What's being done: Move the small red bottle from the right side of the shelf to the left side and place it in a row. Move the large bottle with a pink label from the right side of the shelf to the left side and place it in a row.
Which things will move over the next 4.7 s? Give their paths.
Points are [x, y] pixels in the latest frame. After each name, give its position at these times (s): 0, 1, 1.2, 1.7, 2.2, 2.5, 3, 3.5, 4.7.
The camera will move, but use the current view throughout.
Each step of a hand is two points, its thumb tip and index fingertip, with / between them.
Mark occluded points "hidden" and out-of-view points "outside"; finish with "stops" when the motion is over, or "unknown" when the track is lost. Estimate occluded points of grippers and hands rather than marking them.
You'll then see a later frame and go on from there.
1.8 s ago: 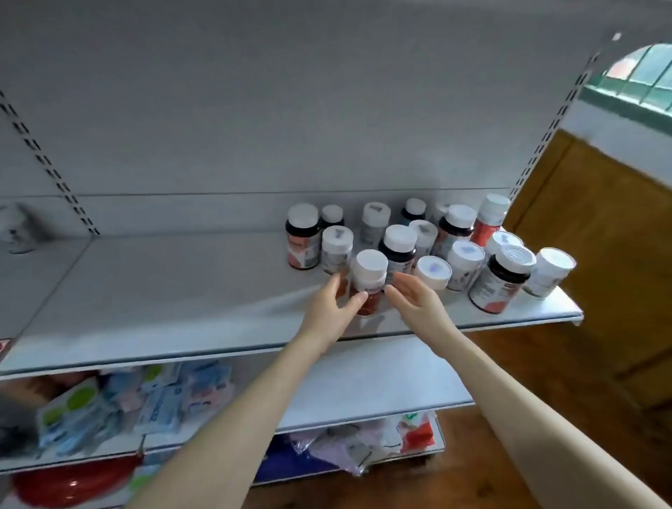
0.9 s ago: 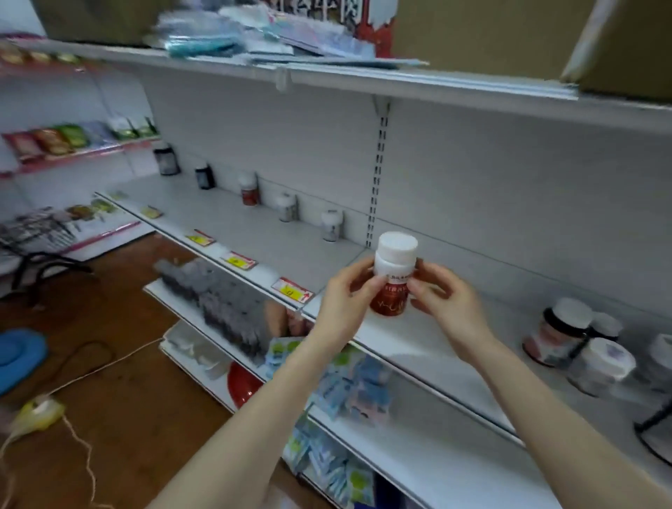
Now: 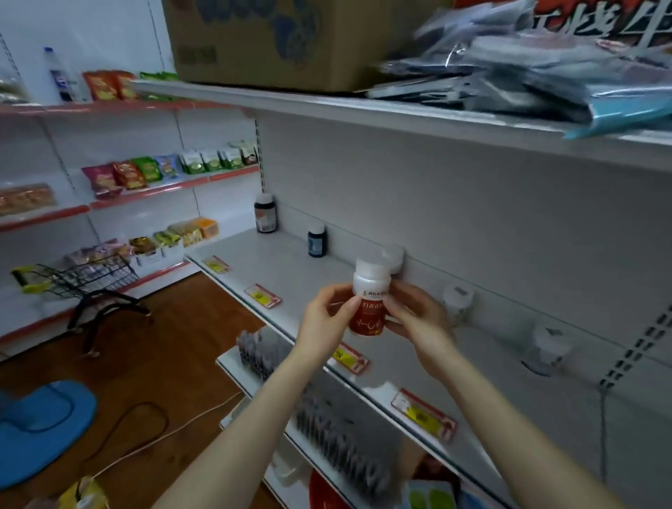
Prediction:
small red bottle with white cap: [369, 298] [403, 287] [407, 281] [408, 274] stops
left hand: [358, 297]/[360, 288] [390, 302]/[398, 288] [391, 294]/[400, 291] [391, 296]/[401, 294] [394, 282]/[402, 285] [482, 347]/[492, 353] unknown
right hand: [384, 295]/[384, 279] [396, 295]/[412, 288] [401, 290]/[417, 283] [403, 283]/[418, 278] [410, 293]/[413, 295] [499, 368]/[515, 374] unknown

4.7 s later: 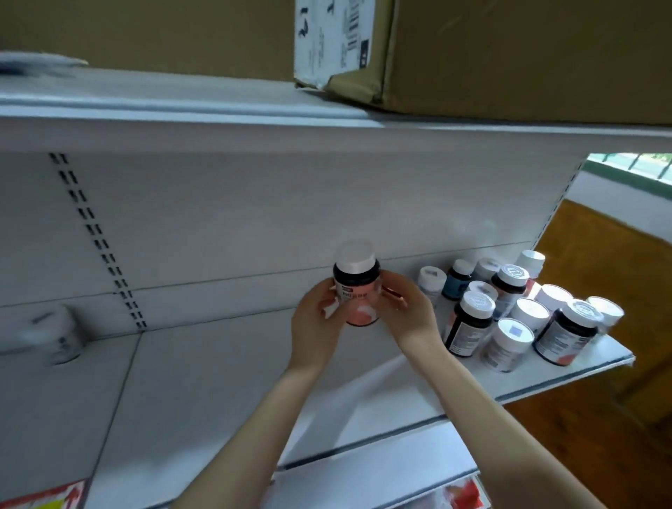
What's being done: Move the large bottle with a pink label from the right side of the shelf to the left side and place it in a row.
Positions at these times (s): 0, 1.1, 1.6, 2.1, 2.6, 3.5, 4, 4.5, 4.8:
large dark bottle with pink label: [357, 283] hidden hidden hidden outside outside outside outside outside

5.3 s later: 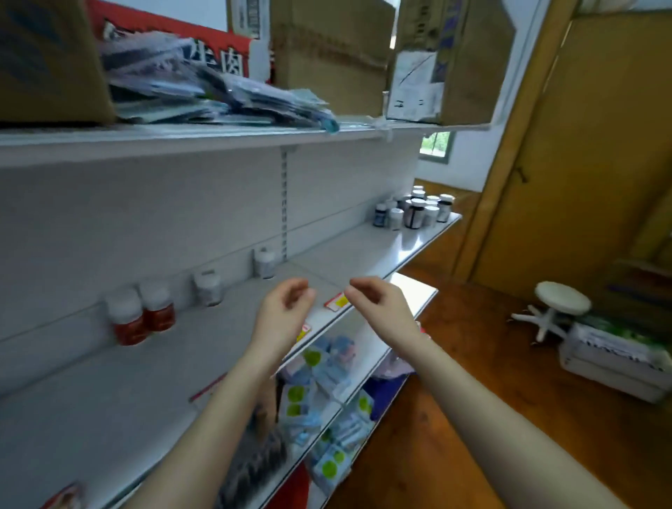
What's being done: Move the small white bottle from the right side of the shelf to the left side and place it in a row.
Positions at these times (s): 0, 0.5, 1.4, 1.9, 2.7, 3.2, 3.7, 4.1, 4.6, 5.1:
small white bottle with gold-trimmed label: [396, 218] [396, 218] [396, 218] [396, 218] [413, 189] [406, 200] [359, 246] [298, 264] [260, 256] [257, 278]
left hand: [310, 293]/[308, 283] [443, 238]/[439, 234] [430, 211]/[425, 211] [400, 219]/[388, 222] [408, 185]/[407, 186] [403, 197]/[400, 197] [354, 241]/[341, 245] [289, 260]/[280, 263] [251, 261]/[256, 253] [252, 289]/[244, 280]
right hand: [348, 291]/[349, 283] [471, 242]/[469, 239] [447, 206]/[443, 206] [404, 216]/[400, 216] [413, 179]/[408, 178] [404, 188]/[396, 185] [355, 229]/[352, 224] [293, 244]/[282, 243] [258, 247]/[249, 243] [259, 267]/[254, 267]

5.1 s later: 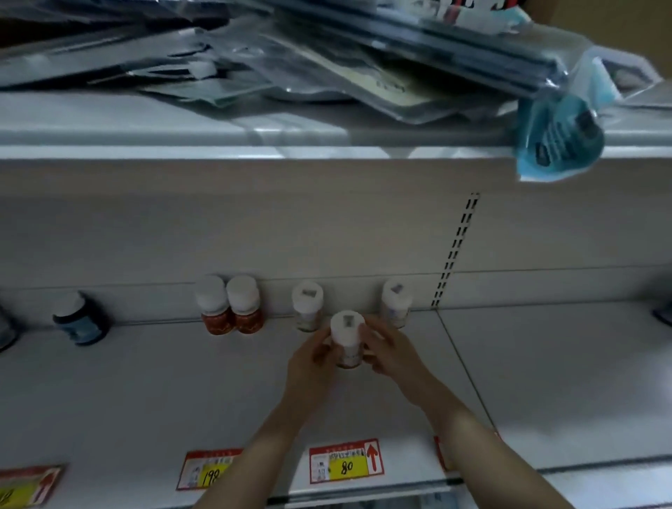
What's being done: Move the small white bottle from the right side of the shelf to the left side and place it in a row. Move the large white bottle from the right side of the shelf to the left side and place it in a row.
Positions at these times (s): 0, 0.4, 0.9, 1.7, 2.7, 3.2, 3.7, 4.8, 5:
small white bottle with gold-trimmed label: [348, 338] [342, 321] [339, 306] stops
left hand: [340, 345]/[339, 324] [323, 340]/[332, 332] [324, 331]/[334, 327] [327, 329]/[333, 342] outside outside outside outside outside
right hand: [358, 323]/[350, 320] [348, 313]/[346, 311] [347, 298]/[343, 294] [365, 314]/[362, 324] outside outside outside outside outside

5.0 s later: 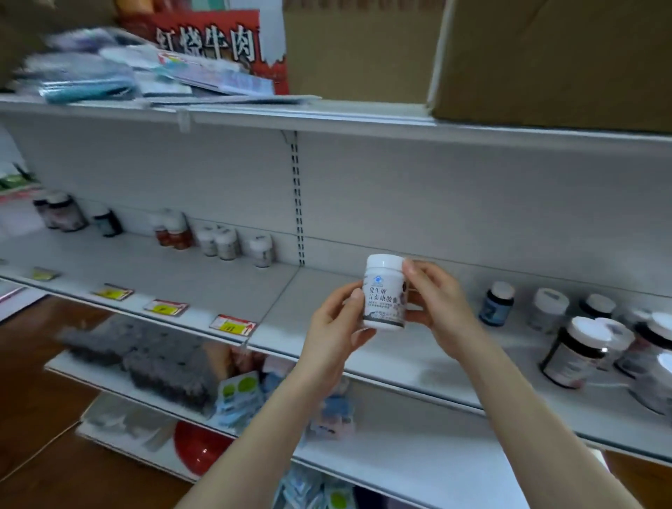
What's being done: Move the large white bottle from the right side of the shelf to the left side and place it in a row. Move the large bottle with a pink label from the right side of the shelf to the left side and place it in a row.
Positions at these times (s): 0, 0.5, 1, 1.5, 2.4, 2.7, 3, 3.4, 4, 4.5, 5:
large white bottle with blue logo: [384, 291] [227, 267] [251, 247] [266, 261] [281, 254] stops
left hand: [364, 293]/[378, 287] [197, 265]/[214, 260] [230, 244]/[237, 245] [247, 266]/[260, 260] [262, 265]/[272, 262] [264, 262]/[272, 260] [262, 262]/[266, 262] [294, 265]/[298, 269] [487, 338]/[496, 333] [573, 354]/[557, 339] [584, 356]/[569, 335]
right hand: [401, 261]/[395, 267] [235, 243]/[233, 246] [248, 233]/[255, 233] [262, 264]/[266, 251] [280, 261]/[290, 256] [281, 260]/[291, 253] [278, 256]/[291, 252] [309, 265]/[320, 266] [526, 355]/[531, 352] [644, 385]/[651, 382] [600, 349]/[595, 345]

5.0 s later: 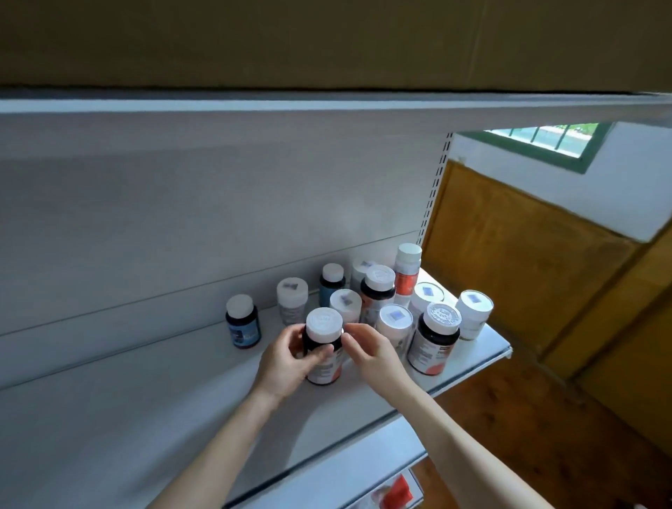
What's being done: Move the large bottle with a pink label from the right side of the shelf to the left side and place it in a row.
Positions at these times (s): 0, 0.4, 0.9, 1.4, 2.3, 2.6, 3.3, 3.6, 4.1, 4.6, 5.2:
large dark bottle with pink label: [322, 345] [357, 294] [407, 263] [392, 274] outside hidden hidden hidden hidden hidden hidden
left hand: [330, 351]/[315, 330] [359, 269]/[352, 283] [403, 260]/[395, 237] [433, 310]/[397, 266] outside unknown
right hand: [340, 335]/[337, 329] [366, 291]/[368, 268] [439, 259]/[410, 250] [404, 272]/[396, 251] outside unknown

